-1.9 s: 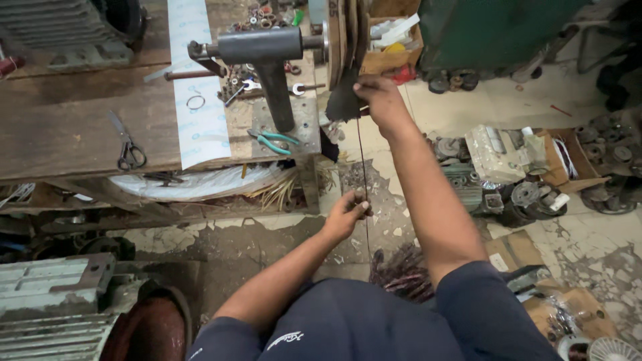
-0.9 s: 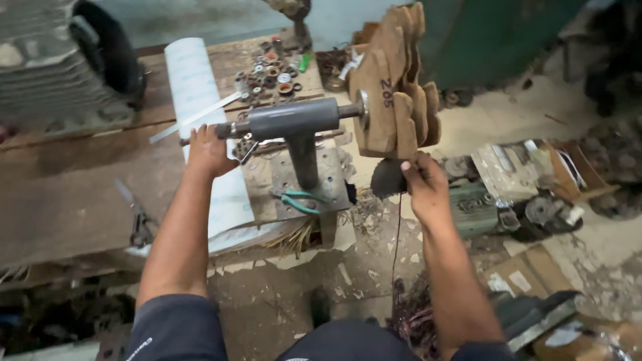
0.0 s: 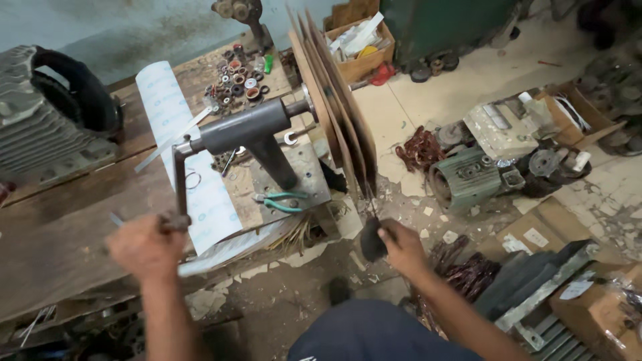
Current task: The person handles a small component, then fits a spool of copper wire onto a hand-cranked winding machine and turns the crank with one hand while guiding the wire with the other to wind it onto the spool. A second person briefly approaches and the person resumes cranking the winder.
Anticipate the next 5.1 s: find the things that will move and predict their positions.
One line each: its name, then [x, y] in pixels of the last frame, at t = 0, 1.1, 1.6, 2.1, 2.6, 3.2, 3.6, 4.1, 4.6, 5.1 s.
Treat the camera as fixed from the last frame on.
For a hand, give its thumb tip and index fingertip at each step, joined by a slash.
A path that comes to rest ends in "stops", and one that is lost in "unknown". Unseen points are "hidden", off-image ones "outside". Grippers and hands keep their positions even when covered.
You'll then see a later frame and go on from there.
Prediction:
metal hand crank: [181, 189] [188, 156] [173, 183] [181, 133] [168, 180] [198, 167] [151, 124] [193, 187] [181, 130] [147, 156]
wooden winding spool: [336, 103] [328, 79] [336, 110] [333, 103] [335, 108] [327, 84] [326, 80] [328, 93] [335, 99] [328, 74]
black cloth pad: [372, 240] [368, 234] [373, 233] [367, 234] [371, 241] [373, 234] [376, 229] [371, 223] [367, 221] [374, 226]
copper wire: [371, 204] [363, 179] [373, 200] [366, 197] [370, 206] [370, 192] [373, 190] [372, 195] [368, 189] [370, 170]
left hand: [173, 216]/[160, 230] [214, 178]/[197, 160] [154, 206]/[140, 222] [180, 126]/[178, 107] [141, 207]/[133, 217] [222, 198]/[205, 188] [104, 96]/[89, 95] [206, 232]/[194, 225] [165, 103]/[153, 87] [116, 146]/[100, 153]
right hand: [382, 232]/[382, 227] [377, 225]/[379, 222] [383, 225]/[384, 223] [376, 225]/[377, 220] [379, 231]/[381, 226] [379, 226]/[380, 222] [383, 220]/[384, 217] [379, 213]/[378, 210] [374, 210]/[376, 205] [381, 216]/[382, 211]

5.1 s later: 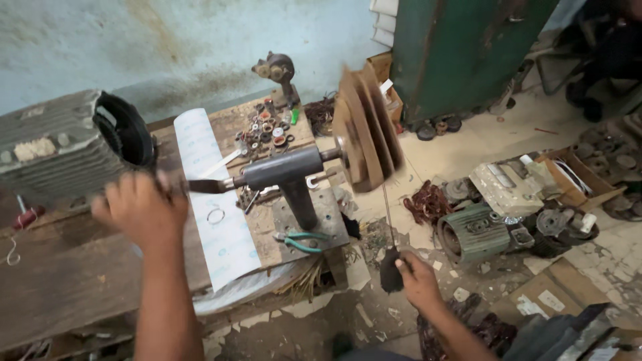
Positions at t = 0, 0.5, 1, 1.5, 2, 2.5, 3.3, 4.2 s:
metal hand crank: [203, 187] [232, 204] [216, 164] [208, 196] [231, 208] [217, 163] [216, 164] [227, 201]
wooden winding spool: [366, 128] [357, 137] [360, 147] [367, 151] [357, 143] [359, 151] [359, 150] [355, 137]
copper wire: [388, 216] [388, 231] [389, 240] [386, 229] [387, 233] [388, 235] [387, 243] [382, 230]
left hand: [171, 177]/[157, 183] [247, 230]/[233, 230] [208, 136]/[201, 138] [176, 207]/[161, 212] [244, 231]/[233, 238] [209, 136]/[203, 141] [212, 137]/[202, 140] [241, 205]/[227, 217]

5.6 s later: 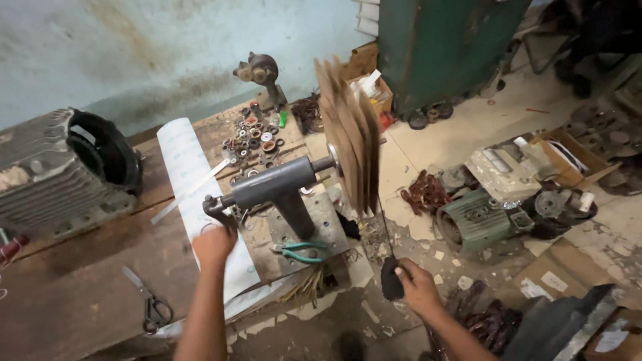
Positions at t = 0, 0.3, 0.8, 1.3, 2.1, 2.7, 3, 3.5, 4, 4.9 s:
metal hand crank: [221, 214] [188, 209] [222, 239] [214, 195] [220, 218] [212, 192] [209, 243] [221, 214] [205, 181] [222, 214]
wooden winding spool: [351, 136] [358, 132] [354, 152] [360, 158] [350, 140] [360, 160] [359, 164] [352, 137] [357, 153] [352, 136]
copper wire: [386, 231] [385, 224] [392, 248] [388, 241] [386, 233] [389, 243] [393, 254] [387, 231] [391, 247] [386, 233]
left hand: [233, 221]/[221, 236] [148, 213]/[131, 226] [232, 270]/[222, 273] [217, 176]/[209, 184] [236, 232]/[223, 245] [218, 174]/[206, 182] [203, 291]/[199, 284] [234, 224]/[223, 239] [193, 151]/[184, 157] [237, 227]/[225, 239]

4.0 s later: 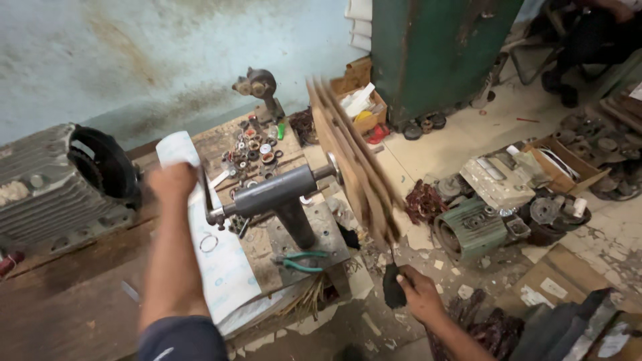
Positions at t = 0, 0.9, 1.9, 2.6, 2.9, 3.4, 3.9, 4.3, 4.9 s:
metal hand crank: [206, 193] [223, 226] [190, 213] [188, 205] [218, 220] [201, 189] [191, 219] [222, 231] [215, 220]
wooden winding spool: [355, 162] [350, 147] [353, 142] [348, 143] [352, 144] [353, 158] [357, 141] [349, 151] [357, 143]
copper wire: [391, 255] [386, 241] [383, 232] [386, 236] [384, 229] [392, 253] [388, 240] [388, 249] [387, 234]
left hand: [195, 163]/[185, 170] [237, 239]/[226, 250] [144, 198]/[131, 223] [150, 177]/[135, 198] [233, 220]/[222, 232] [188, 165]/[177, 166] [151, 214]/[134, 234] [238, 250]/[228, 260] [229, 214]/[219, 221]

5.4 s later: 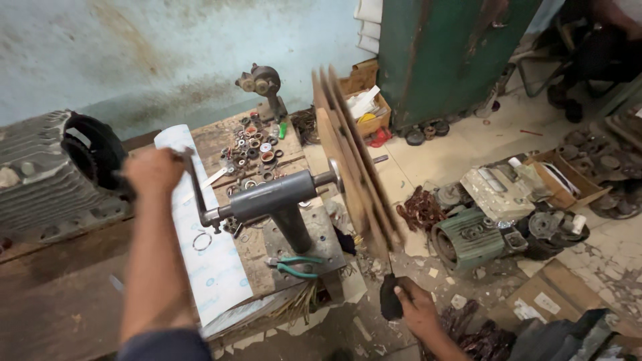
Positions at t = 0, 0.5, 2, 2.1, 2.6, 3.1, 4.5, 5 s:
metal hand crank: [198, 189] [185, 227] [189, 189] [204, 196] [182, 201] [198, 249] [182, 210] [201, 253]
wooden winding spool: [358, 163] [365, 161] [352, 161] [354, 176] [348, 151] [363, 184] [354, 149] [362, 184]
copper wire: [389, 263] [387, 248] [387, 260] [385, 260] [383, 252] [389, 267] [383, 240] [387, 270]
left hand: [181, 156]/[169, 159] [146, 234]/[133, 249] [164, 155]/[152, 159] [197, 171]/[194, 175] [136, 172]/[126, 188] [173, 284]/[166, 294] [137, 186]/[126, 214] [195, 304]/[181, 297]

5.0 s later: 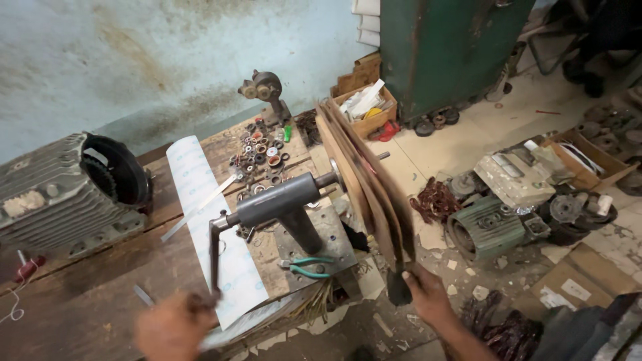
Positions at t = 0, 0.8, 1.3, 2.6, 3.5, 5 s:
metal hand crank: [215, 261] [191, 220] [220, 261] [229, 226] [232, 236] [232, 236]
wooden winding spool: [366, 183] [353, 148] [366, 178] [360, 146] [348, 151] [348, 151]
black cloth pad: [398, 287] [401, 289] [399, 281] [406, 292] [399, 284] [391, 226]
copper wire: [399, 266] [393, 238] [402, 256] [396, 229] [385, 244] [396, 253]
left hand: [213, 310]/[199, 304] [157, 204]/[141, 224] [217, 304]/[212, 299] [237, 230]/[230, 239] [293, 271]/[265, 259] [393, 250]/[389, 247]
right hand: [406, 273]/[404, 270] [408, 278]/[407, 273] [405, 266]/[403, 263] [414, 281]/[413, 277] [405, 277]/[398, 266] [392, 222]/[395, 214]

